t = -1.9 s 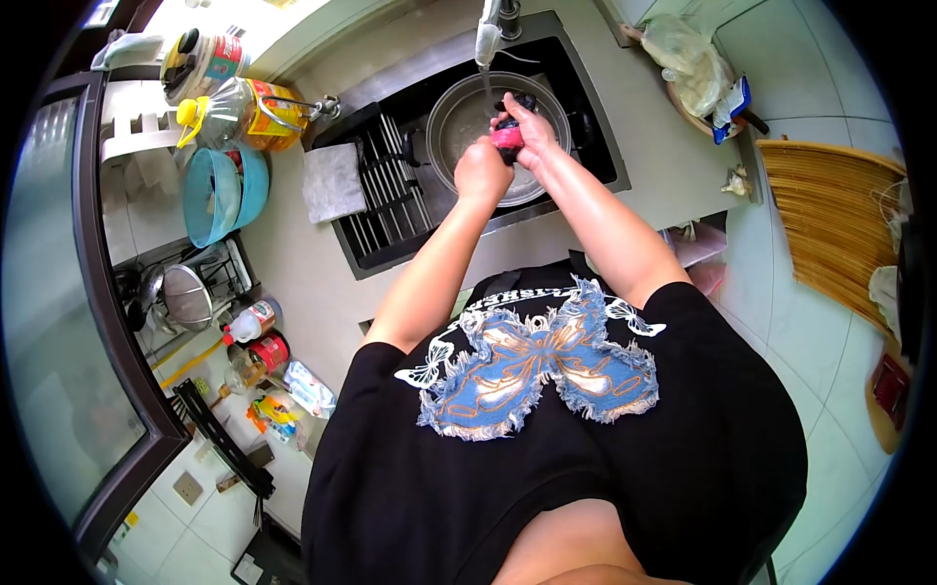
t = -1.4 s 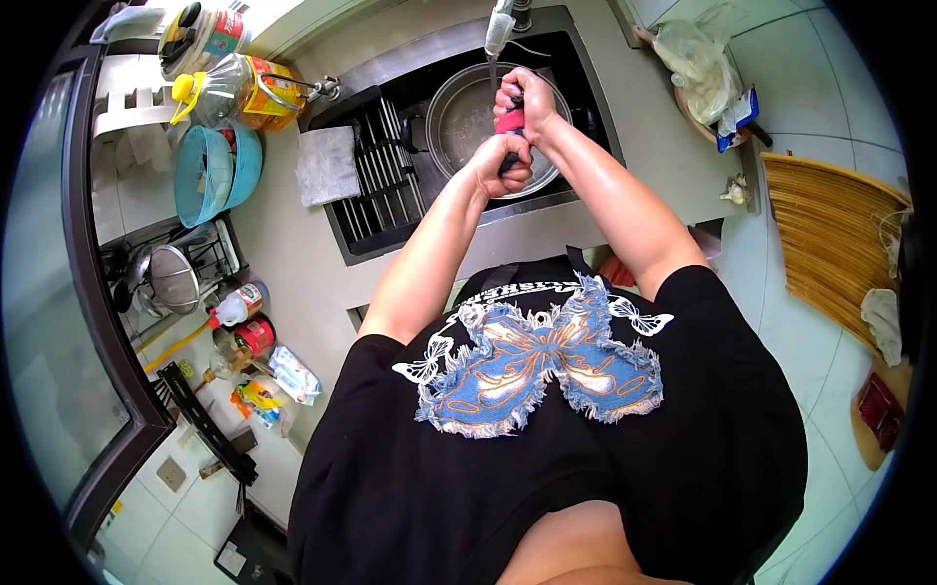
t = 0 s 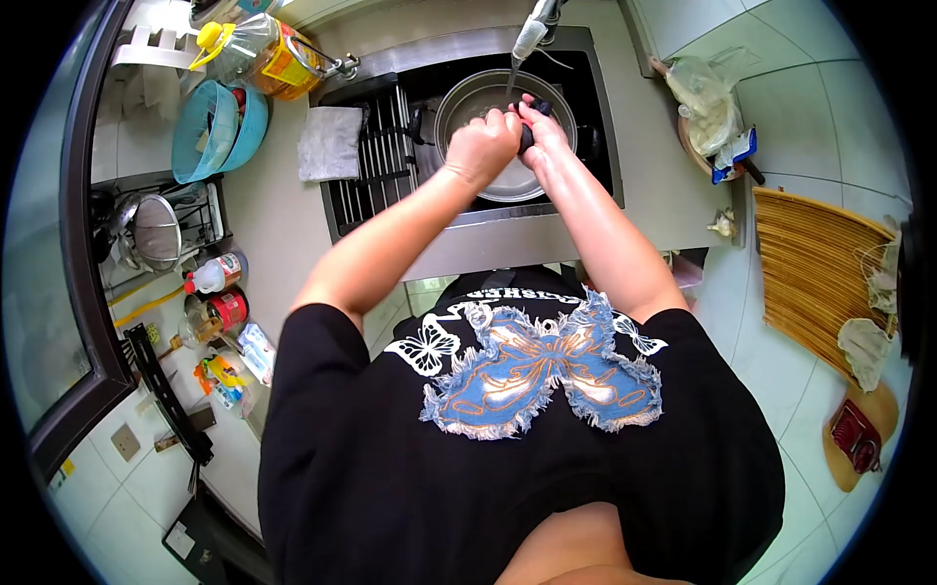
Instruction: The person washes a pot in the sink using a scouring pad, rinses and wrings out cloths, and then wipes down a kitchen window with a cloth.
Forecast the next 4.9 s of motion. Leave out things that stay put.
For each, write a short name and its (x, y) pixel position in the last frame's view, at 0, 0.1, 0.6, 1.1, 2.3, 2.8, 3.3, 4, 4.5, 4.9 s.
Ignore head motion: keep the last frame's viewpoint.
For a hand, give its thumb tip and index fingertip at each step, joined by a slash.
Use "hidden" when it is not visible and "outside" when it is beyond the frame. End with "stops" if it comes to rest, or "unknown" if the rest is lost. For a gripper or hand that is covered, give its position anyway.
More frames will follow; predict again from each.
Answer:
dark grey and pink cloth: (524, 132) (525, 133) (529, 140) (513, 122) (380, 181) (373, 227) (321, 262) (371, 239) (340, 235) (314, 232)
left hand: (503, 133)/(502, 128) (508, 144)/(503, 137) (538, 175)/(528, 175) (518, 160)/(507, 161) (397, 195)/(394, 191) (391, 245)/(387, 237) (340, 284)/(331, 265) (367, 292)/(347, 274) (338, 247)/(322, 229) (271, 221)/(248, 195)
right hand: (521, 102)/(523, 101) (527, 95)/(527, 100) (527, 92)/(536, 111) (535, 83)/(531, 101) (501, 130)/(490, 129) (539, 191)/(523, 162) (432, 320)/(409, 272) (344, 190)/(328, 201) (351, 199)/(332, 197) (292, 190)/(283, 185)

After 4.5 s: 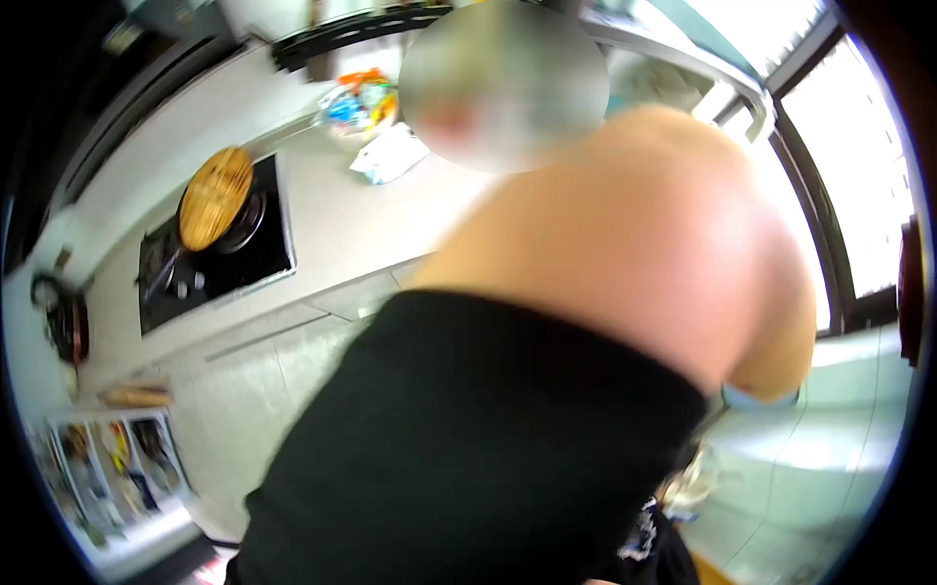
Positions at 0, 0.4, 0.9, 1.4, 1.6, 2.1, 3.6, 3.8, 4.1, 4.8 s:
dark grey and pink cloth: (665, 303) (675, 286) (641, 300) (597, 273) (613, 219) (566, 272) (628, 252) (658, 331) (669, 320) (528, 277)
left hand: (708, 325)/(710, 311) (704, 268)/(706, 245) (673, 258)/(671, 260) (598, 176)/(600, 168) (566, 134)/(582, 167) (521, 212)/(525, 205) (637, 237)/(642, 226) (676, 287)/(687, 299) (653, 276)/(670, 282) (792, 302)/(795, 293)
right hand: (692, 313)/(679, 292) (704, 276)/(696, 262) (697, 263)/(679, 255) (683, 286)/(678, 266) (716, 243)/(694, 229) (652, 280)/(659, 273) (744, 231)/(718, 214) (763, 149)/(757, 127) (683, 254)/(684, 233) (625, 267)/(600, 247)

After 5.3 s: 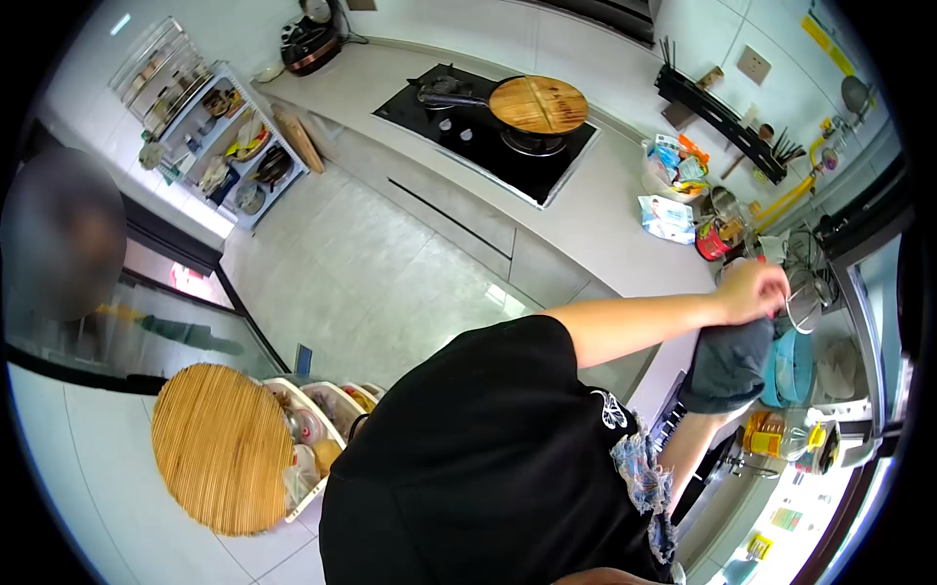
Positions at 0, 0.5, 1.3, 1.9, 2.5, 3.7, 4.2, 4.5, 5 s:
dark grey and pink cloth: (729, 363) (550, 307) (449, 191) (297, 113) (285, 96) (281, 82) stops
left hand: (777, 302)/(778, 303) (620, 291)/(608, 293) (384, 168)/(391, 170) (256, 275)/(259, 279) (225, 175)/(223, 174) (254, 74)/(254, 71) (259, 66)/(254, 69) (260, 69)/(257, 72) (265, 64)/(262, 65)
right hand: (752, 376)/(759, 353) (576, 344)/(551, 309) (467, 170)/(452, 171) (308, 96)/(296, 110) (288, 87)/(288, 93) (280, 76)/(286, 81) stops

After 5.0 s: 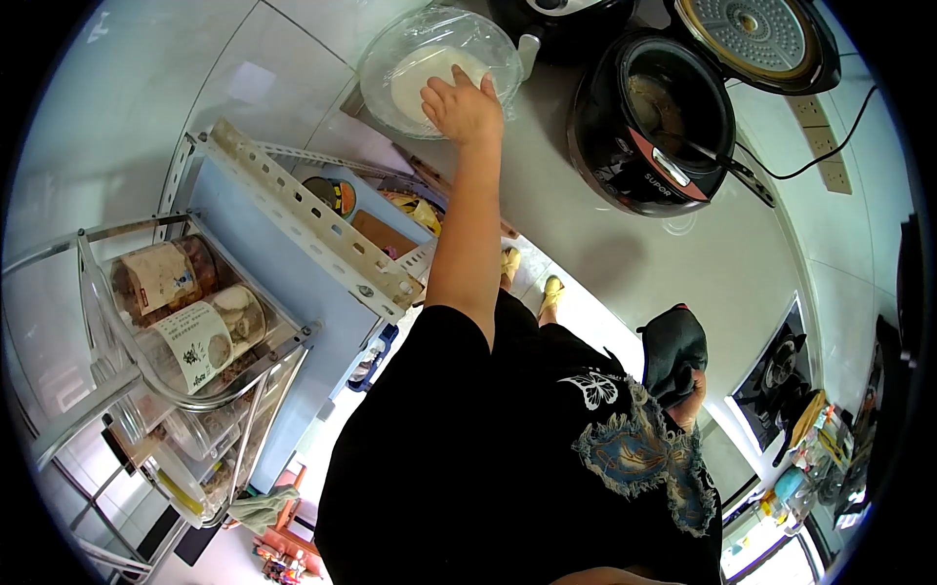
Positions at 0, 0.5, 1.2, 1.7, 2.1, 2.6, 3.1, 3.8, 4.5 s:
dark grey and pink cloth: (672, 352) (673, 353) (675, 357) (675, 360) (670, 386) (679, 457) (667, 493) (667, 541) (717, 538)
left hand: (484, 79)/(456, 68) (483, 68)/(448, 67) (502, 69)/(463, 72) (591, 184)/(572, 146) (607, 206)/(605, 167) (699, 393)/(714, 379) (731, 442)/(739, 439) (733, 497)/(736, 498) (759, 495)/(763, 494)
right hand: (691, 372)/(682, 351) (692, 371)/(684, 350) (693, 375)/(684, 353) (694, 377)/(685, 353) (687, 403)/(682, 380) (682, 472)/(682, 458) (660, 509)/(668, 499) (658, 551)/(666, 545) (710, 545)/(718, 539)

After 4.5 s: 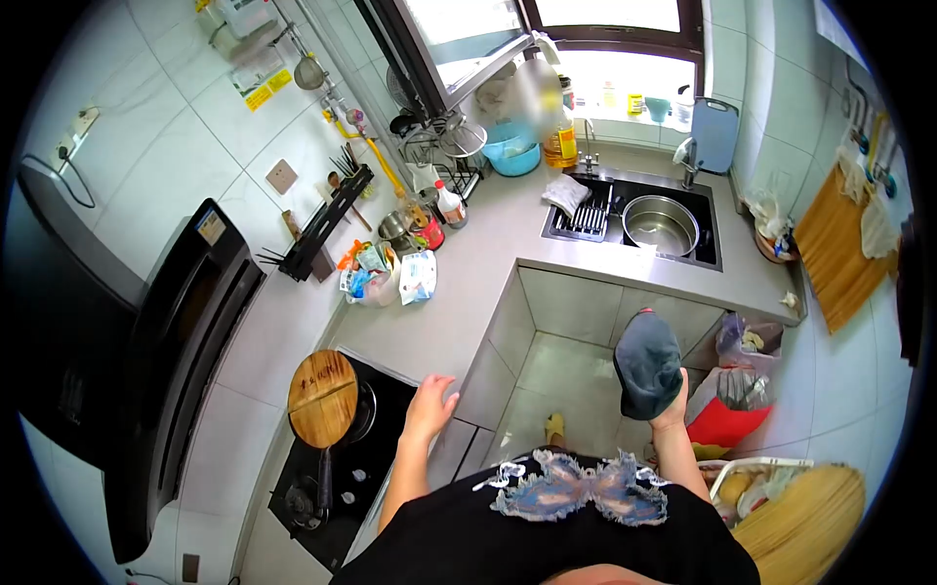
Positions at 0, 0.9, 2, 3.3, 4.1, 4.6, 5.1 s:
dark grey and pink cloth: (647, 364) (548, 77) (403, 46) outside outside outside (502, 23)
left hand: (456, 396)/(453, 378) (434, 140)/(415, 128) (390, 76)/(408, 91) (396, 74)/(413, 90) (394, 80)/(408, 88) (395, 76)/(395, 78) (394, 79)/(392, 83)
right hand: (676, 365)/(653, 348) (566, 76)/(551, 73) (399, 62)/(386, 34) outside (393, 11)/outside outside (490, 11)/(502, 12)

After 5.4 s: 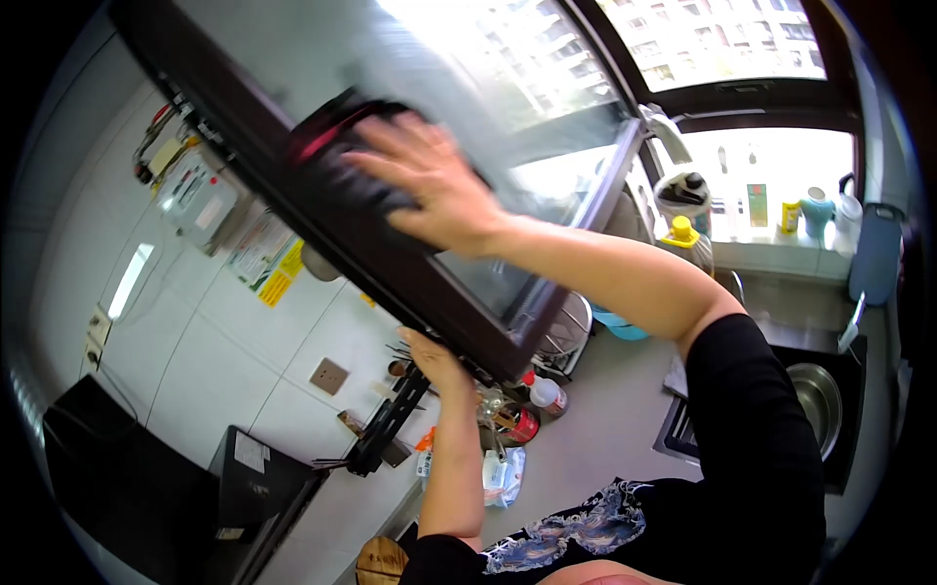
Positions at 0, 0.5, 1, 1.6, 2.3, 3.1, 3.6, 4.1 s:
dark grey and pink cloth: (373, 164) (581, 168) (573, 210) (635, 119) (510, 325) (513, 357) (523, 365) (617, 186)
right hand: (403, 198)/(379, 140) (562, 196)/(581, 167) (570, 251)/(574, 203) (617, 129)/(625, 116) (513, 367)/(517, 316) (514, 382)/(509, 348) (495, 369)/(517, 346) (604, 172)/(627, 175)

